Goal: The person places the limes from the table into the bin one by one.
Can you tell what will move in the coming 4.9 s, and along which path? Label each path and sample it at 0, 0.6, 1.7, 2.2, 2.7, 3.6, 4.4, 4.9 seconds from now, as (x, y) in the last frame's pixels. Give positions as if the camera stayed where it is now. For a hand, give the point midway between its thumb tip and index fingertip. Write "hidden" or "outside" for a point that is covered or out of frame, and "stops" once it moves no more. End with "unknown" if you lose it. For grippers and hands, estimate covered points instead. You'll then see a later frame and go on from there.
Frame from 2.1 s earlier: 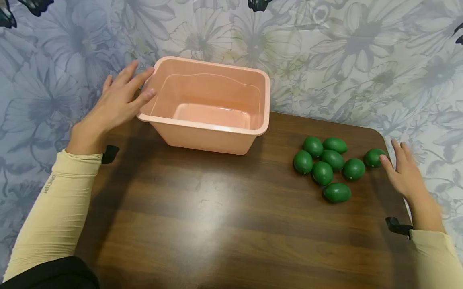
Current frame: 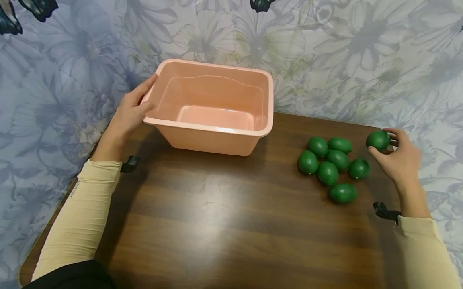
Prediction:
green lime: (378, 141) (358, 119) (305, 98) (287, 90) (276, 88) (199, 109) stops
right hand: (370, 138) (349, 119) (294, 97) (277, 90) (266, 88) (291, 112) (340, 138) (357, 143)

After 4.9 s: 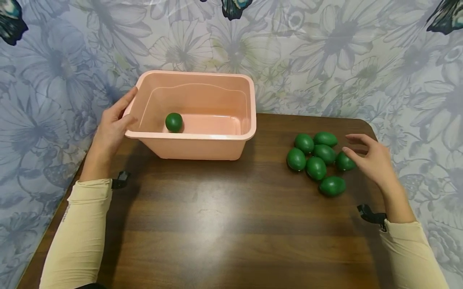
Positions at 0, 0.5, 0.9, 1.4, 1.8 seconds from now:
right hand: (339, 143) (338, 156) (335, 161) (339, 159) unknown

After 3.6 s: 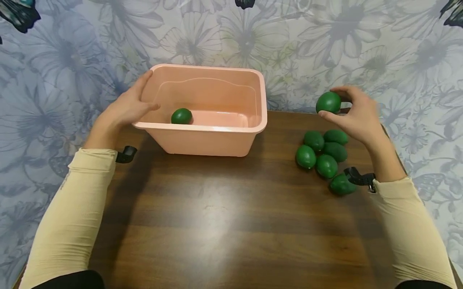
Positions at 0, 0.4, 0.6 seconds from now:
green lime: (328, 104) (307, 92) (294, 88)
right hand: (319, 101) (298, 91) (285, 86)

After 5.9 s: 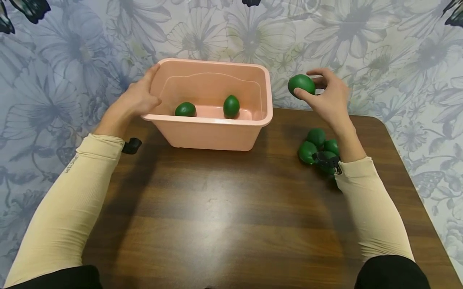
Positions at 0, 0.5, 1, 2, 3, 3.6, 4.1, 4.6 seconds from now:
green lime: (302, 87) (269, 79) (233, 117) (233, 117) hidden hidden hidden hidden
green lime: (316, 138) (316, 138) (316, 138) (316, 138) (315, 135) (315, 134) (317, 125) (314, 117)
right hand: (294, 81) (260, 77) (262, 84) (309, 114) (305, 133) (307, 130) (307, 122) (305, 114)

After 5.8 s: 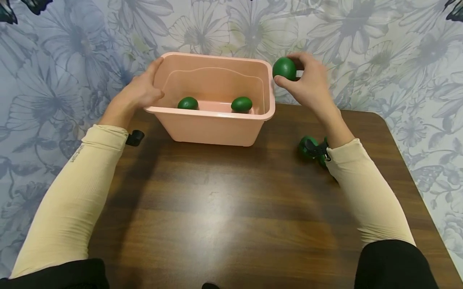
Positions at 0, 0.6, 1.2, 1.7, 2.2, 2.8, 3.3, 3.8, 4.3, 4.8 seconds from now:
green lime: (284, 71) (241, 104) stops
green lime: (308, 147) (308, 147) (308, 147) (308, 147) (308, 147) (305, 147) (298, 144) (295, 141) (299, 127) (302, 108)
right hand: (275, 68) (266, 67) (284, 80) (301, 104) (298, 134) (296, 147) (290, 144) (285, 140) (289, 128) (292, 107)

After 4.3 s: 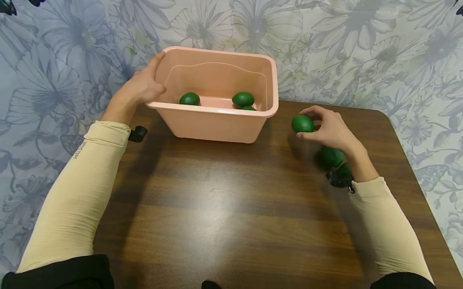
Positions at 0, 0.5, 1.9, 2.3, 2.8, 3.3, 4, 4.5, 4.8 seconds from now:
green lime: (302, 124) (306, 104) (265, 73) (239, 103) stops
green lime: (341, 142) (341, 142) (341, 142) (341, 142) (341, 142) (341, 142) (348, 146) (346, 121) (332, 106)
right hand: (293, 125) (296, 103) (269, 70) (286, 89) (314, 115) (333, 127) (337, 134) (333, 108) (320, 93)

